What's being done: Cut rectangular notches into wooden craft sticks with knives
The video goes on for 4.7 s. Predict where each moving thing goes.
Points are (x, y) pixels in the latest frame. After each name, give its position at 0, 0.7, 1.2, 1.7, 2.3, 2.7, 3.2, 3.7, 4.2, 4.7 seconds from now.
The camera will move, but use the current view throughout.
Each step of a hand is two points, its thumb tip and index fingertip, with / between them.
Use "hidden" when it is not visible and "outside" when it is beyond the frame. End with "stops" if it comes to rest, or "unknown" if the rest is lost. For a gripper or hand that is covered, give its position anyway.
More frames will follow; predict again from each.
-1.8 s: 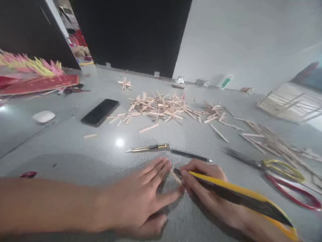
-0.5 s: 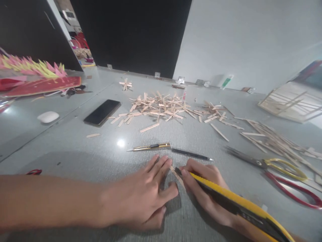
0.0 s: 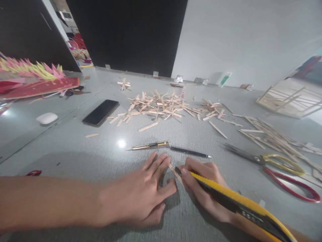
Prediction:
yellow utility knife: (232, 201) (232, 193) (232, 188) (230, 193) (234, 192) (229, 186) (229, 186) (228, 188) (230, 197) (232, 196)
right hand: (181, 172)/(193, 185) (180, 167)/(189, 182) (177, 164)/(189, 179) (179, 165)/(190, 181) (181, 165)/(193, 182) (179, 163)/(188, 180) (177, 163)/(186, 178) (178, 163)/(188, 180) (178, 169)/(190, 181) (179, 169)/(188, 182)

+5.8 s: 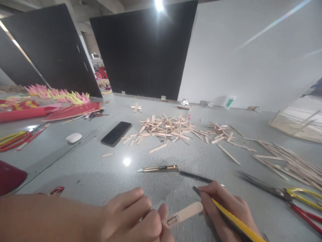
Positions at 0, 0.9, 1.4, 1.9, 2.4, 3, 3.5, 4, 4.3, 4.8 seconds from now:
yellow utility knife: (234, 222) (258, 231) (253, 230) (250, 229) (249, 230) (247, 238) (250, 240) (254, 239) (252, 234) outside
notched wooden craft stick: (182, 215) (190, 218) (191, 214) stops
left hand: (148, 199)/(155, 230) outside/(193, 229) outside/(199, 226) outside/(200, 226) outside/(200, 220) outside/(199, 227) outside/(198, 227) outside/(197, 226) outside/(196, 227) outside/(194, 224)
right hand: (202, 194)/(201, 200) (198, 191)/(208, 214) (192, 195)/(202, 217) (190, 196)/(201, 218) (190, 197)/(205, 219) (189, 199)/(203, 219) (190, 201)/(204, 222) (192, 199)/(207, 224) (190, 195)/(202, 219) (189, 200)/(201, 220)

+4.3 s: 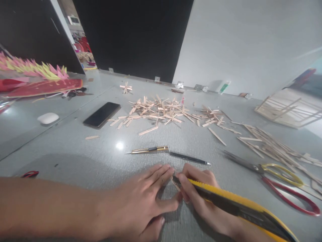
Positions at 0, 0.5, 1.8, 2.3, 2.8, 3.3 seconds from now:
yellow utility knife: (233, 204) (225, 210) (232, 204) (232, 204) (229, 214) (235, 214)
left hand: (165, 226)/(181, 200) (165, 223)/(180, 197) (166, 225)/(181, 198) (166, 224)/(181, 198) (165, 222)/(182, 196) (162, 220)/(182, 195)
right hand: (179, 174)/(188, 193) (177, 178)/(187, 194) (177, 175)/(188, 194) (177, 176)/(189, 194) (178, 183)/(186, 196) (181, 184)/(190, 198)

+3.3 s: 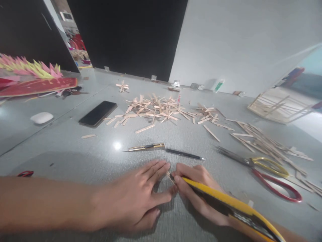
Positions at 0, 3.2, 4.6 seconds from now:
yellow utility knife: (225, 203) (191, 202) (198, 200)
notched wooden craft stick: (173, 181) (167, 172) (165, 170)
left hand: (159, 213)/(177, 189) (165, 177)/(156, 193) (165, 177)/(155, 191)
right hand: (176, 178)/(184, 191) (179, 200)/(177, 197) (179, 194)/(178, 187)

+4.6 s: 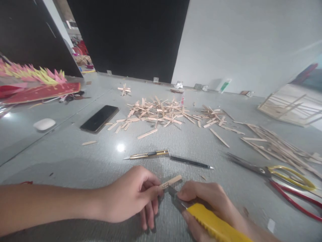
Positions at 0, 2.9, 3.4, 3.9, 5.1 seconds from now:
yellow utility knife: (209, 220) hidden hidden (226, 195) (237, 214)
notched wooden craft stick: (170, 182) (167, 173) (158, 192) (165, 189) (179, 201)
left hand: (170, 190)/(159, 206) (151, 168)/(153, 181) (157, 163)/(150, 170) (164, 168)/(159, 178) outside/(184, 202)

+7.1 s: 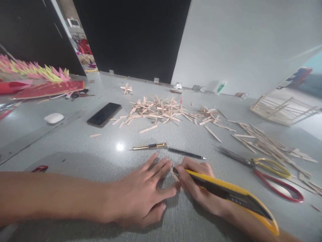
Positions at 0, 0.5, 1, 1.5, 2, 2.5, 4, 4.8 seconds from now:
yellow utility knife: (224, 191) (221, 185) (221, 187) (223, 195) (232, 205) (216, 161) (211, 152) (211, 152)
notched wooden craft stick: (176, 177) (176, 177) (175, 178) (176, 177) (176, 179) hidden (168, 163) (167, 171)
gold and black precision knife: (149, 147) (149, 147) (149, 147) (149, 147) (149, 147) (149, 147) (195, 144) (183, 175)
right hand: (178, 167)/(188, 183) (177, 166)/(186, 182) (176, 167)/(185, 183) (176, 172)/(187, 185) (182, 170)/(181, 175) (209, 143)/(207, 141) (194, 151)/(198, 155) (194, 187)/(181, 175)

